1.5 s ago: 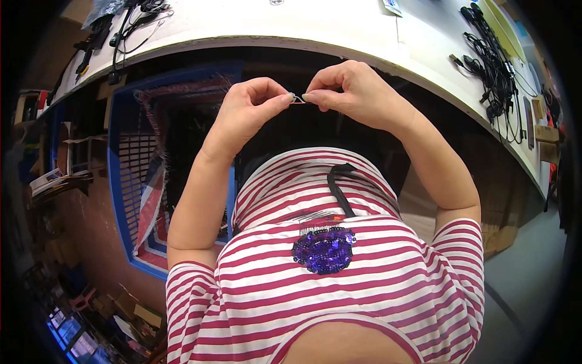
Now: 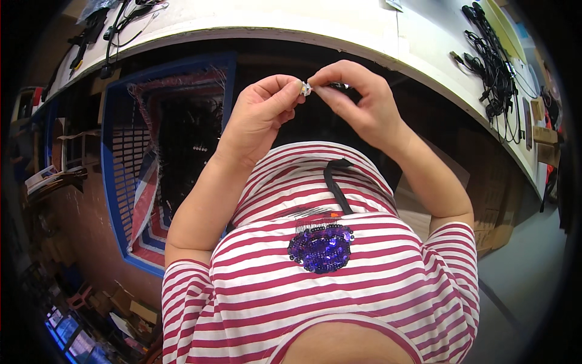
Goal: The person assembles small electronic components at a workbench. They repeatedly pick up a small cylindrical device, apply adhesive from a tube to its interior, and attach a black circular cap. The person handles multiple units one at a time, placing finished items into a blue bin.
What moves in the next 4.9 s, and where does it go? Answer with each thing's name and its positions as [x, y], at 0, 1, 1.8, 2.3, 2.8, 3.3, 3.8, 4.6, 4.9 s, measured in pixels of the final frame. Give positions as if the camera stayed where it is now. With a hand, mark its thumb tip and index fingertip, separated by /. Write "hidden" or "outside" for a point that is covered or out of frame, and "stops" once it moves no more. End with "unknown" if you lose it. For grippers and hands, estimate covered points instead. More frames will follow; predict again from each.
black gooseneck lamp with cable: [318, 87] [322, 88] [327, 98] [297, 76] [274, 54] [292, 61] [304, 78] [307, 80] [309, 80]
white adhesive tube: [394, 4] [394, 4] [394, 4] [394, 4] outside [340, 88] [341, 108] [345, 113] [349, 113]
left hand: [295, 84]/[302, 86] [300, 85]/[305, 88] [305, 99]/[300, 75] [316, 88]/[317, 79] [309, 55]/[302, 56] [328, 70]/[330, 60] [337, 93]/[335, 79] [340, 97]/[335, 88] [343, 98]/[339, 88]
right hand: [320, 95]/[316, 81] [327, 92]/[322, 82] [331, 72]/[328, 64] [329, 108]/[325, 108] outside [347, 71]/[351, 71] [333, 82]/[347, 89] [337, 85]/[354, 97] [340, 86]/[353, 96]

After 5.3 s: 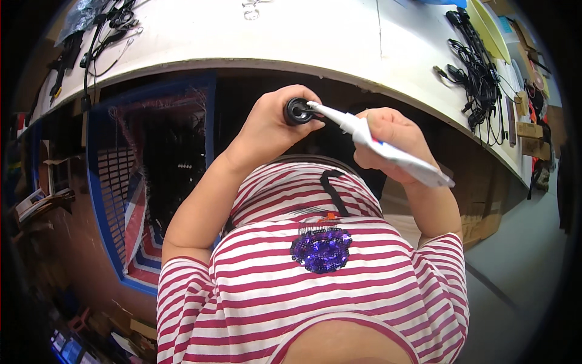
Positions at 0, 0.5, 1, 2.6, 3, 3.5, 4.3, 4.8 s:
black gooseneck lamp with cable: [297, 111] [297, 121] [298, 121] [291, 80] [301, 84] [303, 102] [330, 118] [329, 115]
white adhesive tube: [387, 150] [384, 147] [361, 158] outside stops
left hand: [321, 127]/[317, 112] [318, 133]/[314, 122] [311, 131]/[312, 120] [320, 90]/[309, 41] [339, 102]/[329, 45] [325, 122]/[331, 81] [317, 125]/[336, 123] [314, 123]/[334, 122]
right hand: [369, 111]/[362, 141] [352, 110]/[363, 146] [331, 131]/[331, 153] [297, 142]/[289, 122] [292, 134]/[291, 134] [293, 138]/[282, 131] [304, 124]/[301, 121] [306, 121]/[304, 121]

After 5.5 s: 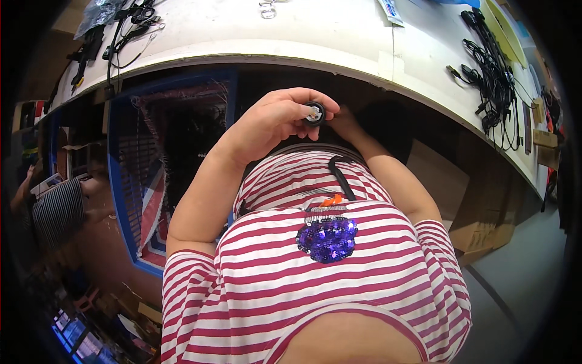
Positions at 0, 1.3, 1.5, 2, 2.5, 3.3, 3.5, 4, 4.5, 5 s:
black gooseneck lamp with cable: [314, 115] [308, 99] [320, 92] [274, 104] [278, 123] [298, 58] [309, 64] [312, 68] [296, 69] [292, 70]
small clear lens: outside outside outside outside outside [328, 14] [319, 49] [311, 65] [296, 66] [293, 67]
left hand: [312, 108]/[333, 109] [306, 103]/[323, 88] [309, 99]/[317, 82] [283, 110]/[286, 97] [281, 132]/[285, 122] [302, 72]/[314, 66] [314, 78]/[319, 68] [320, 78]/[320, 73] [305, 81]/[313, 72] [299, 79]/[307, 76]
right hand: [322, 121]/[315, 113] [311, 133]/[308, 130] [310, 132]/[303, 125] [314, 4]/outside outside [336, 23]/[335, 14] [334, 56]/[321, 36] [361, 61]/[348, 35] outside outside

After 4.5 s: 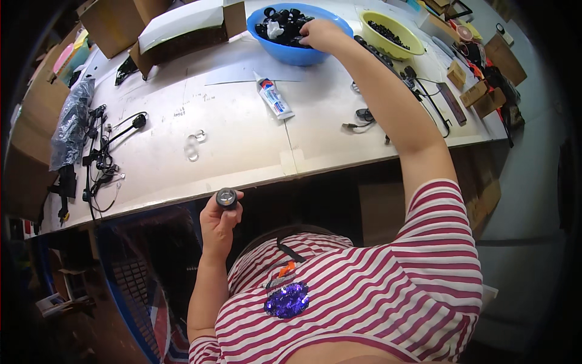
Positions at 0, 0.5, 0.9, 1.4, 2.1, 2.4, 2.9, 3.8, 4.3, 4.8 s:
black gooseneck lamp with cable: [226, 198] [224, 201] [222, 202] [219, 205] [221, 207] [216, 211] [240, 201] [258, 209] [267, 211] [265, 214]
small clear lens: [226, 196] [224, 198] [221, 199] [218, 203] [220, 205] [215, 208] [240, 198] hidden hidden hidden
black ring cap: hidden hidden [301, 39] [320, 45] [313, 82] [311, 88] [318, 103] [267, 200] [275, 206] [273, 212]
pair of black ring caps: hidden hidden hidden [317, 49] [308, 85] [310, 79] stops
left hand: [235, 207]/[239, 195] [229, 209]/[237, 198] [227, 210]/[235, 200] [223, 216]/[233, 202] [225, 221]/[235, 205] [221, 223]/[232, 206] [245, 211]/[251, 194] [268, 217]/[268, 207] [275, 221]/[275, 207] [274, 222]/[276, 207]
right hand: [304, 43]/[304, 32] [303, 54]/[298, 39] [305, 48]/[298, 39] [320, 57]/[312, 44] [318, 89]/[309, 78] [311, 96]/[311, 89] [316, 115]/[312, 101] [276, 208]/[260, 189] [288, 212]/[268, 196] [285, 216]/[262, 202]

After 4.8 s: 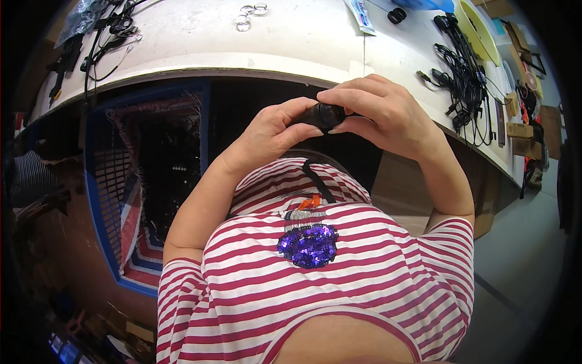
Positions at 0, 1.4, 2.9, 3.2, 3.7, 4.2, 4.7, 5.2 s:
black gooseneck lamp with cable: [314, 116] [318, 118] [310, 97] [274, 76] [547, 117] [465, 66] hidden hidden
black ring cap: [331, 115] [336, 114] hidden [223, 15] hidden hidden hidden hidden
black gooseneck lamp with cable: [92, 51] [92, 51] hidden hidden hidden hidden [105, 29] [112, 27]
left hand: [318, 131]/[324, 115] [319, 134]/[325, 121] [303, 111]/[304, 106] [233, 44]/[267, 33] [254, 75]/[266, 56] [236, 92]/[241, 79] [99, 39]/[94, 33] [107, 35]/[104, 39]
right hand: [341, 127]/[325, 96] [342, 135]/[334, 99] [320, 123]/[343, 107] [305, 140]/[311, 117] unknown

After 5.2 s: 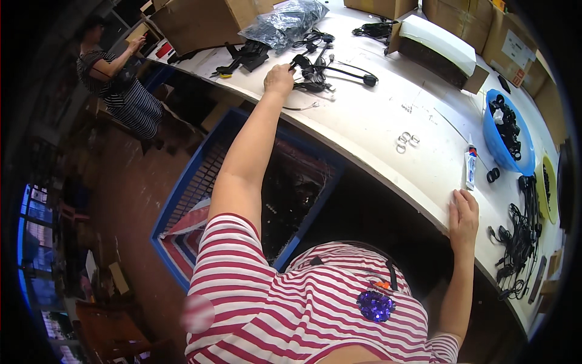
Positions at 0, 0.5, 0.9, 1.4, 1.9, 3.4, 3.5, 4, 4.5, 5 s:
black gooseneck lamp with cable: [296, 64] [299, 24] [292, 37] [355, 157] [406, 219] [379, 231] [395, 250] [387, 246] [373, 244] [353, 226]
left hand: [295, 70]/[290, 70] [298, 32]/[297, 28] [298, 38]/[299, 28] [382, 190]/[397, 191] [358, 180]/[376, 175] [380, 216]/[396, 203] [396, 233]/[406, 224] [395, 241]/[397, 236] [382, 239]/[385, 230] [366, 219]/[374, 204]
right hand: [455, 205]/[459, 192] [454, 204]/[458, 193] [455, 205]/[458, 193] [400, 232]/[426, 181] [391, 249]/[396, 245] [393, 254]/[398, 230] [409, 249]/[415, 221] [398, 238]/[405, 226] [387, 238]/[390, 222] [372, 255]/[383, 213]

